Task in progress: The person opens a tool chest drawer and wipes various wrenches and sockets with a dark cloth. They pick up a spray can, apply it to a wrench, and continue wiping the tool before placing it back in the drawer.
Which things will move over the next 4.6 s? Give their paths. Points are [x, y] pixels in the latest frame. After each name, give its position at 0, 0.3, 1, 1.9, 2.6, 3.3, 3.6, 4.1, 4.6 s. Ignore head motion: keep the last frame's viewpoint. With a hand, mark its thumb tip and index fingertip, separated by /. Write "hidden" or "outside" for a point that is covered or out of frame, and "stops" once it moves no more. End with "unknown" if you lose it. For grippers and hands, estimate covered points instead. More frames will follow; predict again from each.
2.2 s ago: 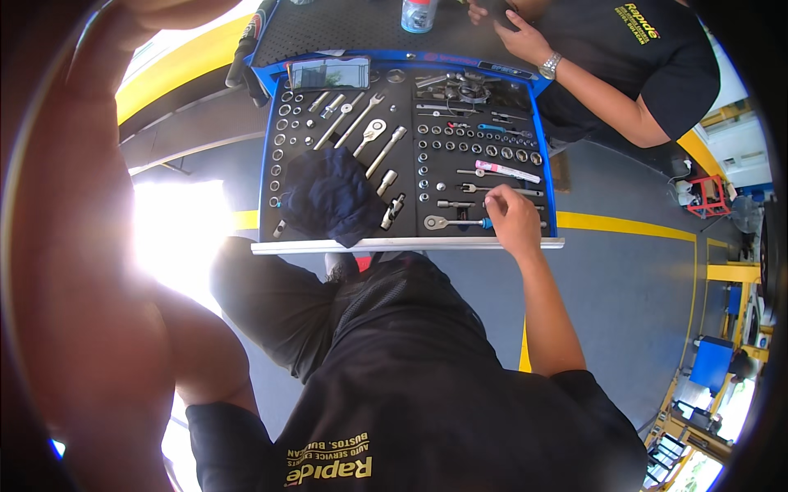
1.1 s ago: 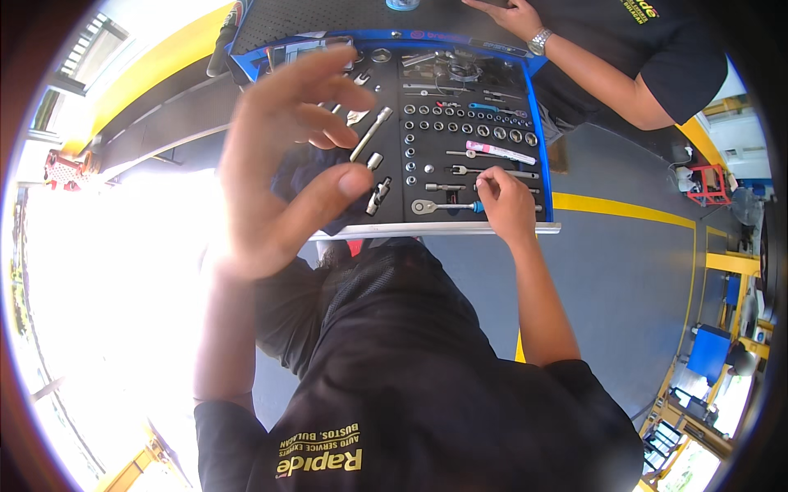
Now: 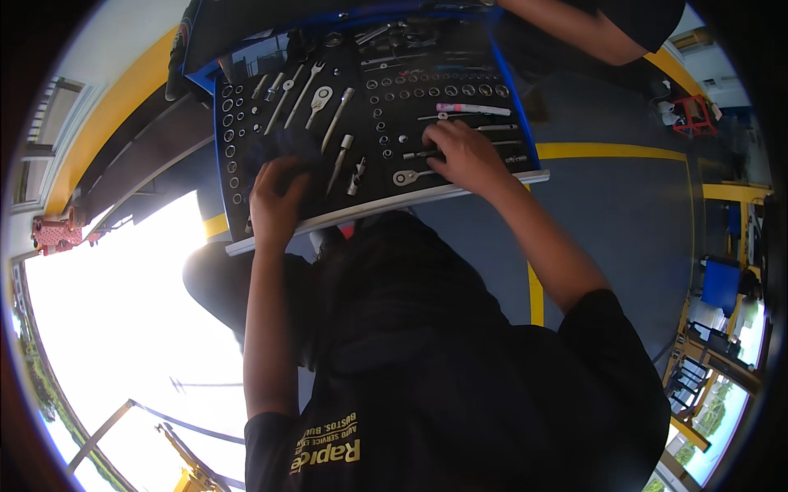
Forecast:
dark cloth: [281, 157] [252, 164] [253, 187] [343, 215] [330, 180] [255, 168] [314, 183] [297, 168] [302, 179]
short chrome extension bar: [420, 155] [420, 155] [416, 141] hidden [329, 151] [276, 176] [301, 160] [317, 154] [374, 116]
left hand: [303, 177]/[294, 162] [237, 175]/[225, 156] [279, 175]/[249, 143] [316, 188]/[335, 192] [318, 156]/[322, 151] [212, 151]/[234, 140] [287, 150]/[306, 149] [263, 160]/[283, 151] [269, 146]/[289, 149]
right hand: [435, 156]/[432, 141] [433, 152]/[422, 132] [429, 146]/[430, 136] [338, 189]/[323, 166] [332, 165]/[334, 132] [309, 164]/[334, 192] [310, 166]/[318, 151] [342, 146]/[359, 161] [387, 119]/[408, 127]

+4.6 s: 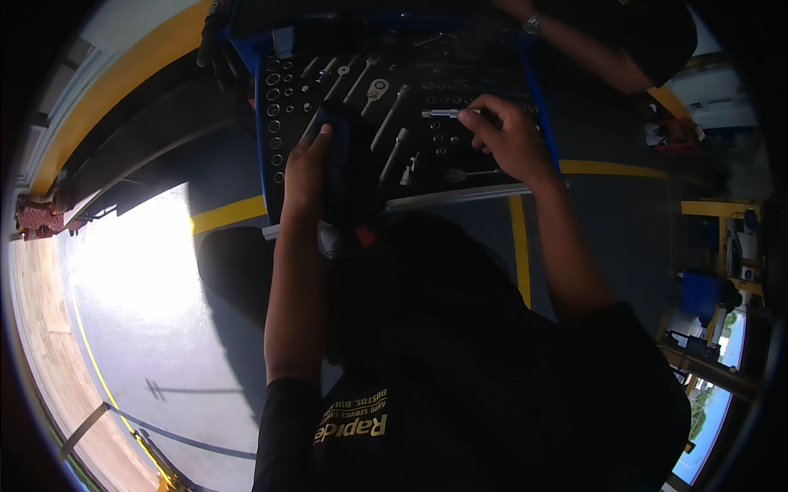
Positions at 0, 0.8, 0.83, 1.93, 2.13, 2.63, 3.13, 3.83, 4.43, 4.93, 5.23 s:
dark cloth: [347, 166] [330, 164] [329, 165] [321, 154] [322, 157] [321, 156] [324, 153] [375, 175] [338, 175] [349, 199] [365, 216]
short chrome extension bar: [445, 113] [463, 163] [463, 162] [470, 157] stops
long chrome extension bar: hidden hidden hidden [507, 157] [507, 157] [507, 157] [502, 155] [411, 143] [377, 156] [396, 162] [403, 178]
left hand: [326, 125]/[341, 133] [306, 131]/[320, 132] [307, 130]/[321, 132] [273, 128]/[301, 115] [277, 127]/[304, 115] [275, 127]/[299, 115] [275, 127]/[301, 113] [374, 153]/[374, 132] [320, 138]/[326, 133] [340, 159]/[357, 151] [363, 181]/[359, 163]
right hand: [456, 118]/[466, 129] [462, 168]/[472, 158] [460, 165]/[472, 157] [517, 155]/[517, 153] [527, 155]/[525, 152] [515, 157]/[508, 143] [503, 145]/[501, 141] [409, 150]/[414, 134] [393, 166]/[398, 160] [407, 164]/[410, 155] [409, 162]/[415, 167]

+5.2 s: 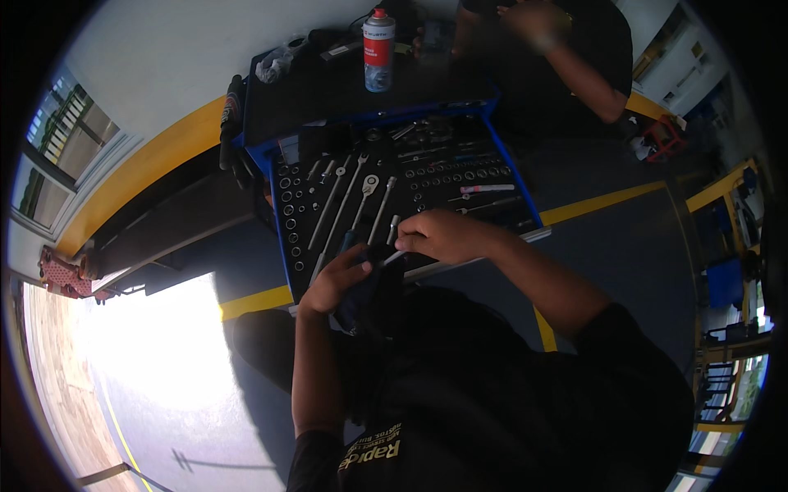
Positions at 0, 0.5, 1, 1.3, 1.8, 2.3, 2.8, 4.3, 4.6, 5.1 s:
dark cloth: [373, 293] [386, 277] [341, 251] [337, 246] [334, 252] [302, 264] [304, 268] [302, 271] [306, 265] [316, 266]
long chrome extension bar: [394, 256] [376, 223] hidden hidden hidden [490, 204] [525, 201] [491, 219] stops
left hand: [366, 263]/[364, 249] [376, 243]/[382, 230] [324, 224]/[320, 207] [304, 227]/[315, 220] [305, 227]/[310, 221] [317, 249]/[304, 242] [322, 256]/[311, 260] [318, 257]/[308, 258] [330, 249]/[316, 255] [347, 238]/[330, 243]
right hand: [398, 243]/[406, 246] [367, 230]/[372, 220] [357, 261]/[361, 251] [355, 285]/[360, 267] [358, 281]/[355, 274] [507, 191]/[501, 202] [540, 180]/[540, 191] [486, 218]/[487, 216] [501, 209]/[502, 198] [500, 212]/[507, 199]

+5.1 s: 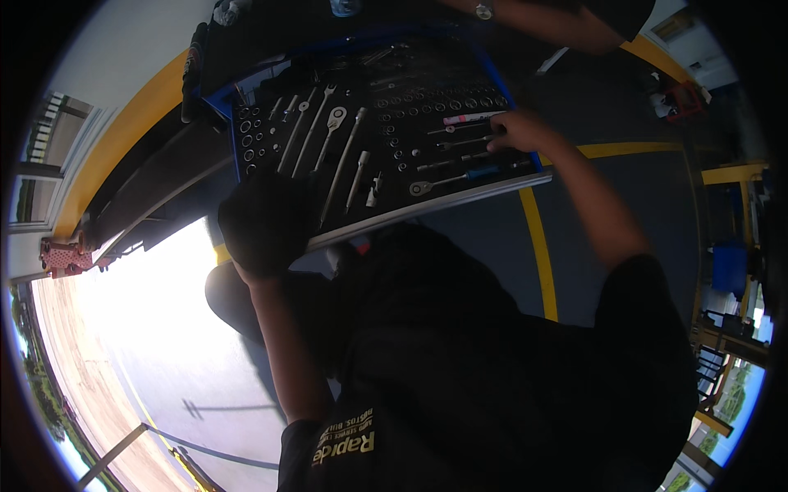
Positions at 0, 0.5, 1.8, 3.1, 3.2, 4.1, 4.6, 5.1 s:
dark cloth: [265, 221] [270, 224] [171, 288] [350, 244] [382, 246] [372, 245] [304, 254] [296, 250]
chrome flex-head breaker bar: [473, 141] [474, 142] [232, 285] [333, 185] [374, 186] [401, 159] [530, 91] [505, 104]
left hand: [298, 187]/[280, 194] [295, 187]/[275, 181] [149, 294]/[140, 262] [329, 201]/[349, 214] [367, 196]/[379, 220] [363, 217]/[366, 211] [303, 224]/[308, 222] [279, 219]/[294, 220]
right hand: [492, 148]/[502, 134] [497, 142]/[506, 135] [337, 244]/[312, 250] [377, 189]/[361, 195] [375, 187]/[363, 199] [413, 122]/[400, 125] [528, 85]/[524, 73] [493, 100]/[492, 86]

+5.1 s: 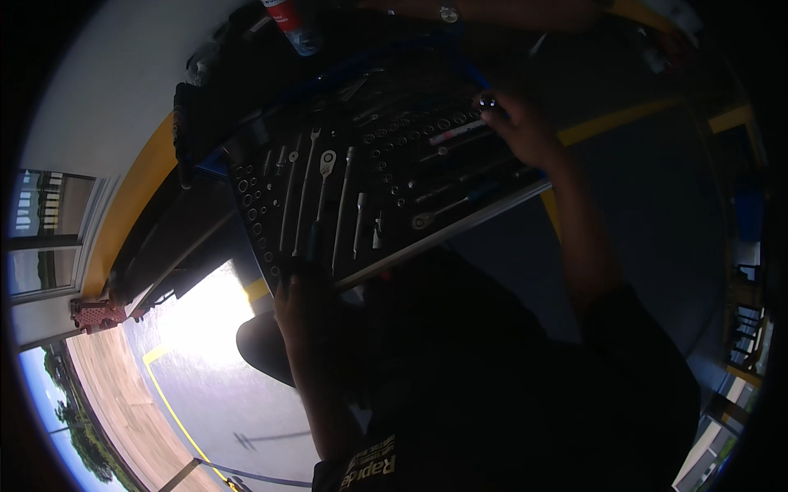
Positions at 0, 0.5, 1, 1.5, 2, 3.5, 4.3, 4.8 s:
dark cloth: [314, 299] [315, 300] [319, 303] [320, 303] [321, 300] [342, 283] [331, 276] [330, 286]
chrome flex-head breaker bar: [490, 117] [459, 162] [468, 159] stops
smartphone in camouflage case: [266, 140] [266, 140] [266, 140] [266, 140] [266, 140] [266, 140] [273, 159] [307, 160]
left hand: [292, 273]/[308, 270] [295, 278]/[308, 269] [297, 283]/[307, 273] [295, 282]/[303, 276] [297, 285]/[305, 276] [323, 262]/[327, 261] [320, 263]/[329, 263] [318, 270]/[327, 266]
right hand: [479, 112]/[475, 96] [453, 157]/[454, 150] [442, 159]/[449, 155] [488, 134]/[487, 125] [486, 131]/[483, 125] [498, 127]/[477, 108] [306, 168]/[287, 136] [313, 144]/[308, 160]

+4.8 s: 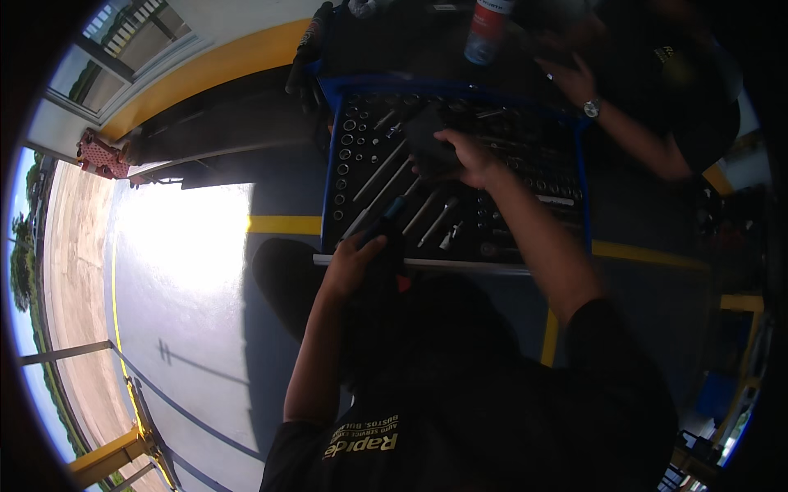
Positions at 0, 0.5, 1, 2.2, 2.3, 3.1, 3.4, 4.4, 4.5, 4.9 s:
dark cloth: [380, 256] [355, 222] [448, 123] [446, 134] [446, 132] [352, 241] [377, 106] [395, 175] [418, 157] [395, 186]
smartphone in camouflage case: [430, 141] [395, 180] [392, 217] [391, 217] [390, 214] [489, 197] [484, 187] [478, 205] stops
left hand: [383, 237]/[385, 238] [326, 190]/[353, 180] [463, 136]/[462, 116] [454, 144]/[463, 133] [452, 150]/[462, 139] [356, 253]/[356, 245] [405, 119]/[404, 100] [417, 199]/[414, 170] [441, 182]/[436, 150] [420, 195]/[414, 179]
right hand: [439, 132]/[421, 141] [384, 208]/[385, 203] [382, 235]/[384, 229] [386, 242]/[385, 239] [388, 240]/[387, 237] [501, 209]/[483, 192] [494, 201]/[489, 186] [494, 215]/[484, 200] stops

